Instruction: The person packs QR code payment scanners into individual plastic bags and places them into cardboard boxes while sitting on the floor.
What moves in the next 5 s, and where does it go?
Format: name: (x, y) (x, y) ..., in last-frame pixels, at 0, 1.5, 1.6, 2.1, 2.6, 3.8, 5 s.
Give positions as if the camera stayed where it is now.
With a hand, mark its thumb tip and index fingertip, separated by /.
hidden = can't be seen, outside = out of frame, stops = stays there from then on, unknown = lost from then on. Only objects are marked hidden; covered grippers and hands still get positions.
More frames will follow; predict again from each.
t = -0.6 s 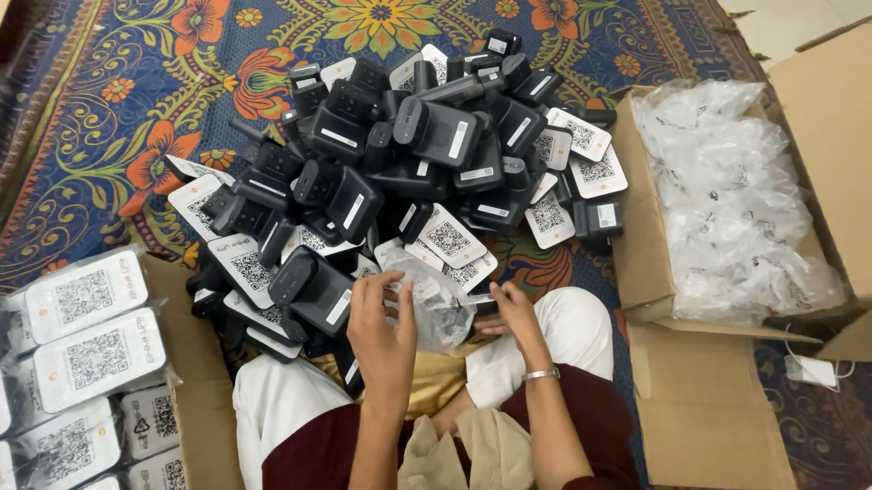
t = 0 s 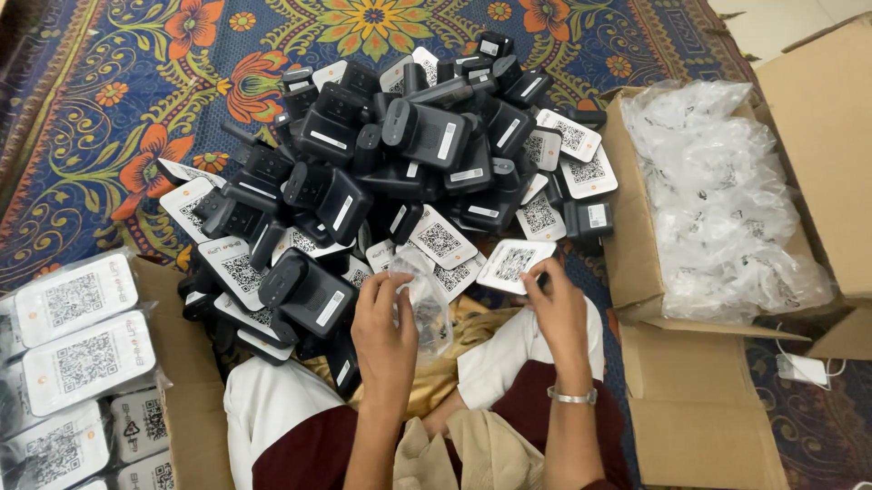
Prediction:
black payment scanner with white QR face: (515, 267) (487, 296) (484, 298) (477, 301) (480, 296) (458, 300) (576, 328)
clear plastic bag: (426, 308) (437, 346) (438, 347) (444, 349) (453, 343) (479, 288) (583, 307)
left hand: (404, 293)/(405, 278) (413, 298)/(422, 261) (411, 301)/(420, 263) (417, 307)/(423, 265) (422, 310)/(427, 265) (504, 324)/(514, 275) (561, 285)/(561, 264)
right hand: (523, 278)/(531, 265) (539, 306)/(524, 267) (535, 307)/(523, 268) (520, 310)/(507, 277) (526, 297)/(514, 279) (498, 310)/(498, 299) (603, 297)/(604, 289)

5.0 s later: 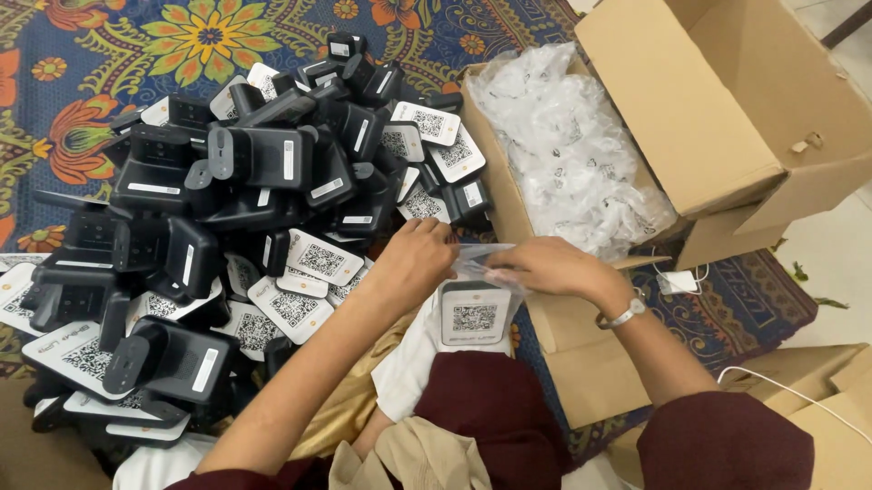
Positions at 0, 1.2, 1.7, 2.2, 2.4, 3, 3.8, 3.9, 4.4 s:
black payment scanner with white QR face: (474, 314) (486, 314) (481, 320) (479, 322) (481, 322) (489, 326) (450, 310) (435, 308) (191, 396)
clear plastic bag: (476, 293) (490, 281) (484, 294) (482, 305) (483, 304) (489, 322) (450, 313) (435, 312) (193, 401)
left hand: (451, 277)/(448, 257) (455, 270)/(437, 253) (449, 250)/(445, 244) (489, 271)/(495, 260) (490, 280)/(499, 270) (514, 295)/(501, 272) (425, 280)/(418, 280) (393, 283)/(396, 289) (140, 419)/(120, 410)
right hand: (490, 280)/(493, 270) (544, 281)/(564, 204) (521, 274)/(509, 265) (505, 278)/(495, 270) (492, 273)/(482, 265) (475, 276)/(467, 279) (495, 311)/(497, 290) (468, 318)/(474, 290) (252, 431)/(259, 358)

